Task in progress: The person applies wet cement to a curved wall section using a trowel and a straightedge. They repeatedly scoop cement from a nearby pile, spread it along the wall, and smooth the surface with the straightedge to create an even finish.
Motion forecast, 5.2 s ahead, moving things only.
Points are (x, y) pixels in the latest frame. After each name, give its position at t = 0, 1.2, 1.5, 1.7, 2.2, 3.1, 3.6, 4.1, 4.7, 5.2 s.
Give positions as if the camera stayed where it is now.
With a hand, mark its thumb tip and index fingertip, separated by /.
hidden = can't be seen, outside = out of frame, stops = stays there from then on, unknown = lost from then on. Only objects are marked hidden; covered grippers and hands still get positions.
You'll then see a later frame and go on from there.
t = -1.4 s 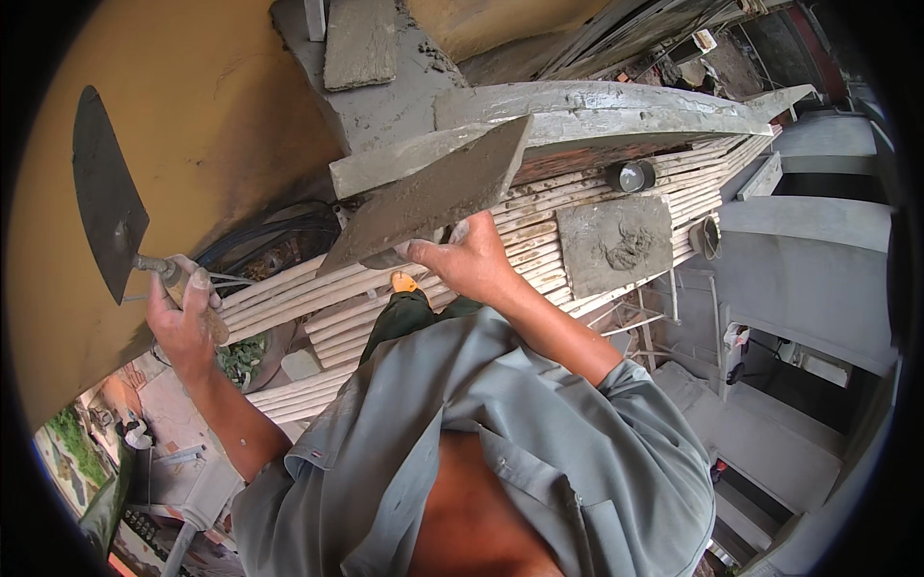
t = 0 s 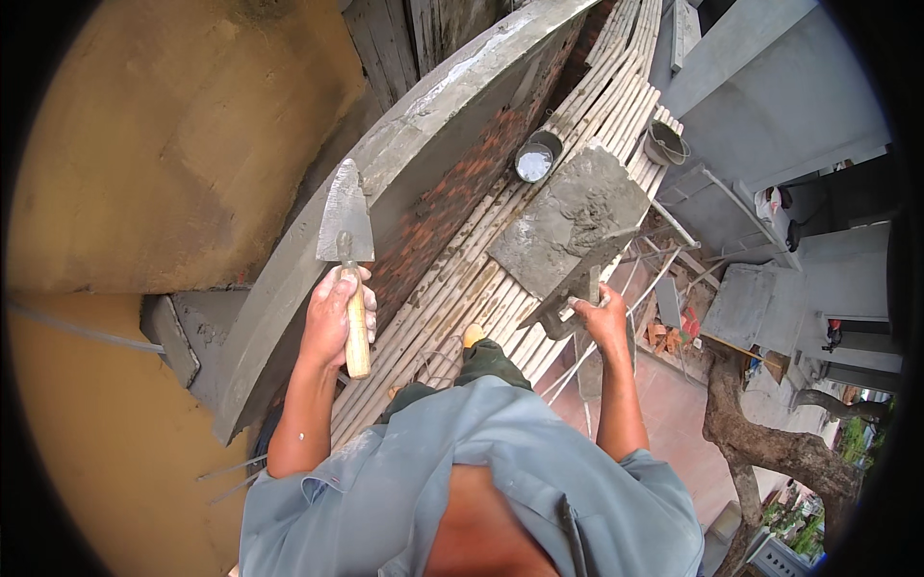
pointed steel trowel with wooden handle: (346, 252) (484, 102) (589, 96) (621, 138) (465, 95) (428, 108) (424, 105) (430, 82) hidden hidden
rectangular plastering float: (580, 284) (650, 263) (660, 262) (681, 265) (673, 195) (660, 175) (646, 168) (647, 170) (635, 166) (621, 147)
long cement-coated straightedge: (368, 173) (368, 173) (368, 173) (368, 173) (457, 82) (427, 93) (422, 92) (406, 89) hidden hidden
left hand: (351, 277)/(364, 278) (489, 120)/(496, 130) (589, 142)/(578, 137) (601, 171)/(593, 155) (481, 129)/(466, 112) (441, 131)/(426, 117) (443, 128)/(432, 115) (438, 90)/(429, 78) unknown
right hand: (575, 303)/(579, 289) (643, 278)/(651, 269) (661, 272)/(666, 264) (675, 274)/(679, 266) (671, 213)/(678, 208) (663, 188)/(667, 179) (651, 183)/(653, 173) (651, 182)/(650, 175) (643, 170)/(640, 165) (631, 150)/(625, 144)

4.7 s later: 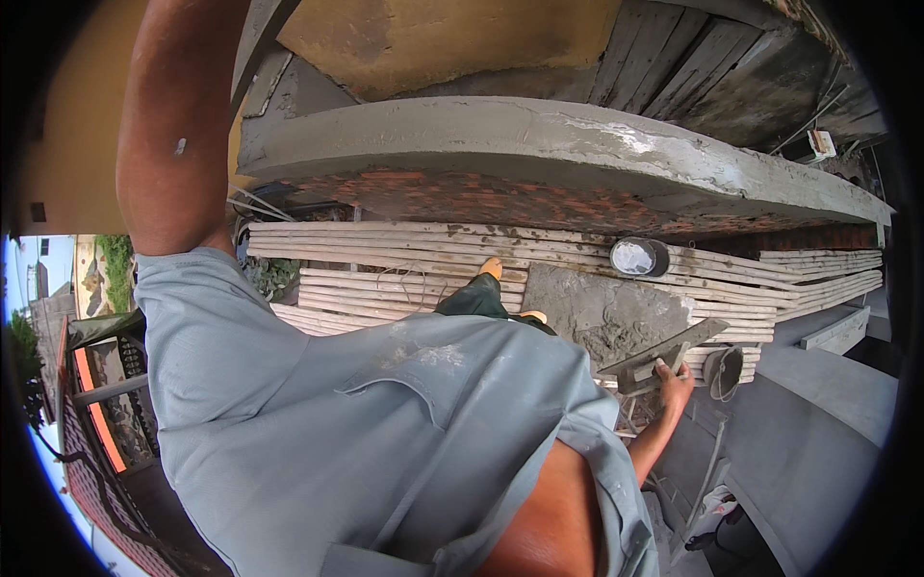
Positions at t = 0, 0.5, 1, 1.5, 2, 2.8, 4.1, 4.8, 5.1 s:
pointed steel trowel with wooden handle: hidden hidden hidden (150, 252) (234, 245) (312, 219) (356, 188) (371, 192) (374, 193)
rectangular plastering float: (661, 353) (672, 329) (671, 335) (657, 371) (643, 372) (658, 333) (651, 305) (663, 272) (667, 264)
long cement-coated straightedge: hidden hidden hidden (328, 203) (406, 234) (490, 210) (515, 165) (485, 167) (481, 169)
right hand: (661, 363)/(666, 357) (674, 340)/(677, 332) (670, 349)/(675, 342) (653, 380)/(661, 379) (635, 380)/(646, 379) (651, 345)/(668, 340) (646, 318)/(658, 310) (662, 285)/(666, 276) (667, 274)/(671, 266)

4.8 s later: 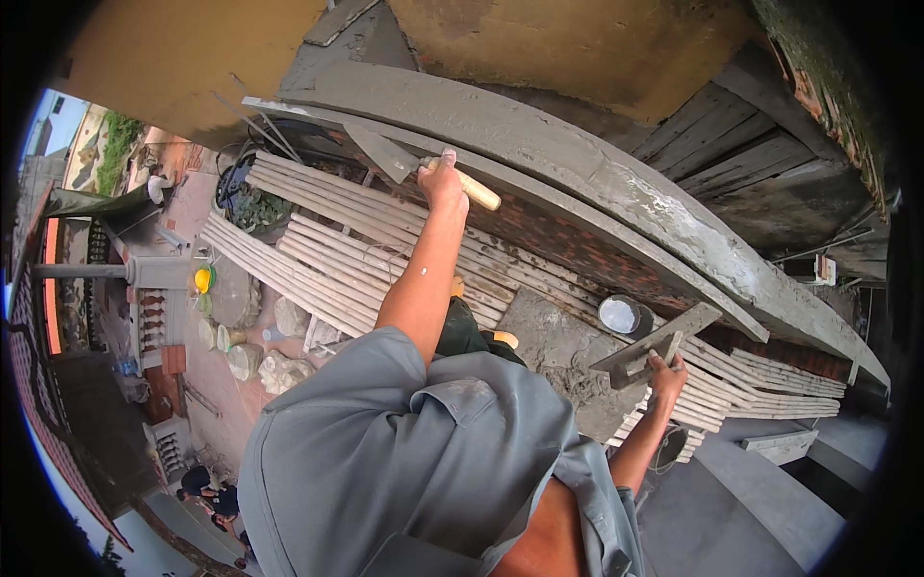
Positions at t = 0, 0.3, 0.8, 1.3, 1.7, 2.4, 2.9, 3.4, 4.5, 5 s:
pointed steel trowel with wooden handle: (411, 167) (415, 169) (418, 165) (409, 161) (401, 158) (401, 159) (403, 160) (408, 161) (416, 167) (364, 171)
rectangular plastering float: (657, 343) (662, 337) (670, 331) (667, 321) (665, 319) (666, 316) (623, 329) (628, 329) (584, 303) (571, 292)
long cement-coated straightedge: (527, 185) (521, 185) (522, 179) (536, 182) (552, 192) (549, 195) (551, 193) (534, 187) (515, 172) (483, 154)
left hand: (447, 150)/(435, 159) (451, 153)/(444, 160) (457, 150)/(448, 156) (450, 145)/(440, 149) (442, 143)/(437, 146) (440, 146)/(439, 148) (439, 144)/(438, 146) (448, 148)/(446, 149) (461, 152)/(453, 159) (400, 187)/(391, 194)
right hand: (652, 354)/(658, 347) (659, 346)/(665, 339) (668, 342)/(674, 335) (663, 332)/(670, 326) (658, 330)/(670, 324) (658, 324)/(668, 320) (617, 342)/(633, 334) (626, 340)/(644, 334) (584, 321)/(601, 309) (569, 305)/(579, 299)

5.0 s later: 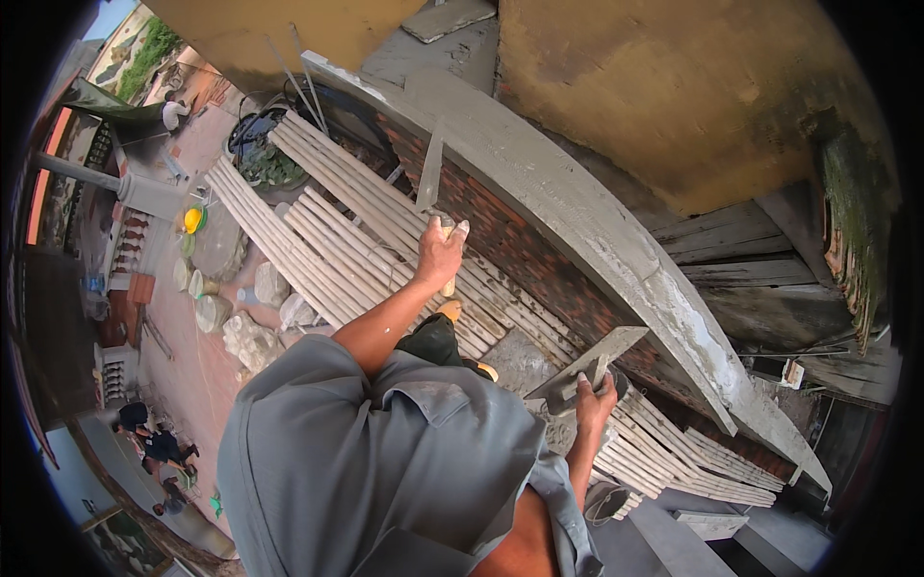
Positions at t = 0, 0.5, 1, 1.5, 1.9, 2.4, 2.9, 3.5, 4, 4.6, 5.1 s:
pointed steel trowel with wooden handle: (430, 195) (402, 171) (418, 173) (564, 250) (560, 235) (541, 215) (556, 221) (561, 230) (545, 212) (542, 204) (606, 232)
rectangular plastering float: (588, 366) (591, 368) (589, 367) (587, 367) (564, 364) (510, 373) (486, 368) (490, 374) (502, 372) stops
long cement-coated straightedge: (556, 219) (556, 219) (556, 219) (556, 219) (556, 219) (584, 271) (636, 222) (634, 189) (618, 300) (616, 298) (615, 286)
left hand: (464, 226)/(449, 227) (433, 200)/(417, 198) (452, 207)/(440, 211) (543, 279)/(547, 269) (542, 274)/(554, 262) (535, 264)/(538, 250) (532, 255)/(533, 239) (535, 254)/(538, 244) (532, 253)/(535, 241) (538, 249)/(541, 242) (536, 237)/(542, 234)
right hand: (583, 378)/(592, 373) (583, 378)/(591, 373) (582, 376)/(590, 370) (580, 372)/(589, 366) (562, 370)/(574, 371) (522, 376)/(524, 387) (497, 371)/(493, 377) (498, 376)/(495, 384) (532, 342)/(544, 324) (505, 281)/(532, 256) (554, 296)/(573, 288)

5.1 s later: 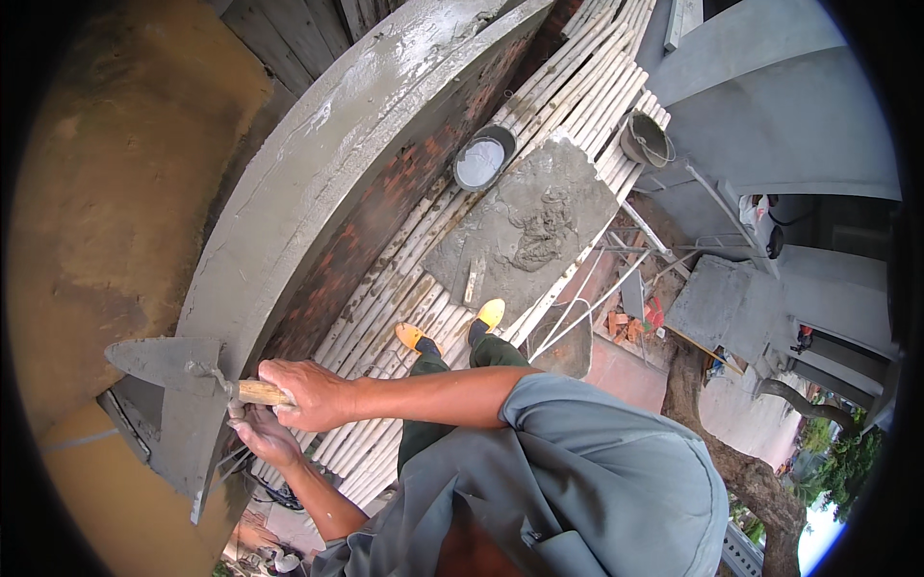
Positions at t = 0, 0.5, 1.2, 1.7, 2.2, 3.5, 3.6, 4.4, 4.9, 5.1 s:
pointed steel trowel with wooden handle: (199, 368) (580, 232) (496, 287) (549, 258) (594, 201) (200, 356) (208, 353) (209, 349) (210, 397) (208, 455)
long cement-coated straightedge: (310, 231) (272, 188) (177, 363) (119, 350) (297, 272) (228, 381) (228, 381) (241, 351) (246, 362) (255, 354)
left hand: (240, 420)/(243, 390) (241, 376)/(244, 389) (230, 372)/(232, 377) (215, 397)/(210, 405) (254, 369)/(256, 388) (262, 385)/(257, 362) (269, 378)/(258, 357) (251, 382)/(254, 363) (253, 434)/(254, 423) (244, 487)/(243, 480)
right hand: (285, 410)/(272, 384) (548, 261)/(552, 264) (481, 297)/(481, 300) (532, 269)/(537, 271) (588, 260)/(594, 245) (271, 400)/(262, 380) (278, 399)/(267, 383) (271, 317)/(269, 333) (278, 309)/(273, 323) (291, 298)/(285, 304)

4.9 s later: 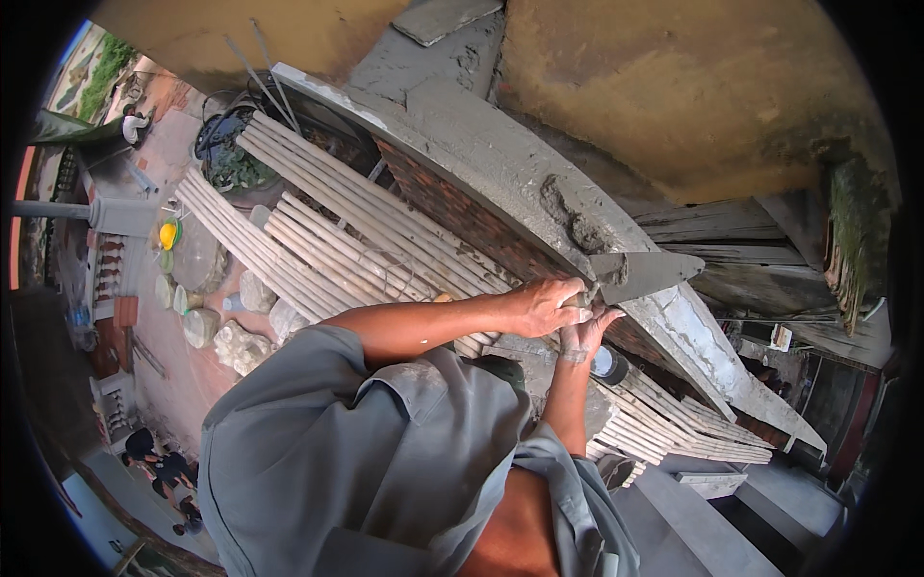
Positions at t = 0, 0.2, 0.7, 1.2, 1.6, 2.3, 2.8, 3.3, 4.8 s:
pointed steel trowel with wooden handle: (614, 278) (535, 232) (497, 233) (467, 196) (334, 94) (323, 121) (324, 113) (390, 151) (533, 230)
long cement-coated straightedge: (541, 234) (541, 238) (547, 247) (529, 233) (530, 231) (530, 220) (528, 219) (531, 223) (552, 254)
left hand: (579, 315)/(566, 299) (500, 276)/(485, 259) (484, 254)/(466, 249) (428, 235)/(426, 220) (315, 126)/(303, 107) (306, 129)/(294, 138) (307, 120)/(296, 142) (366, 156)/(349, 156) (492, 260)/(489, 237)

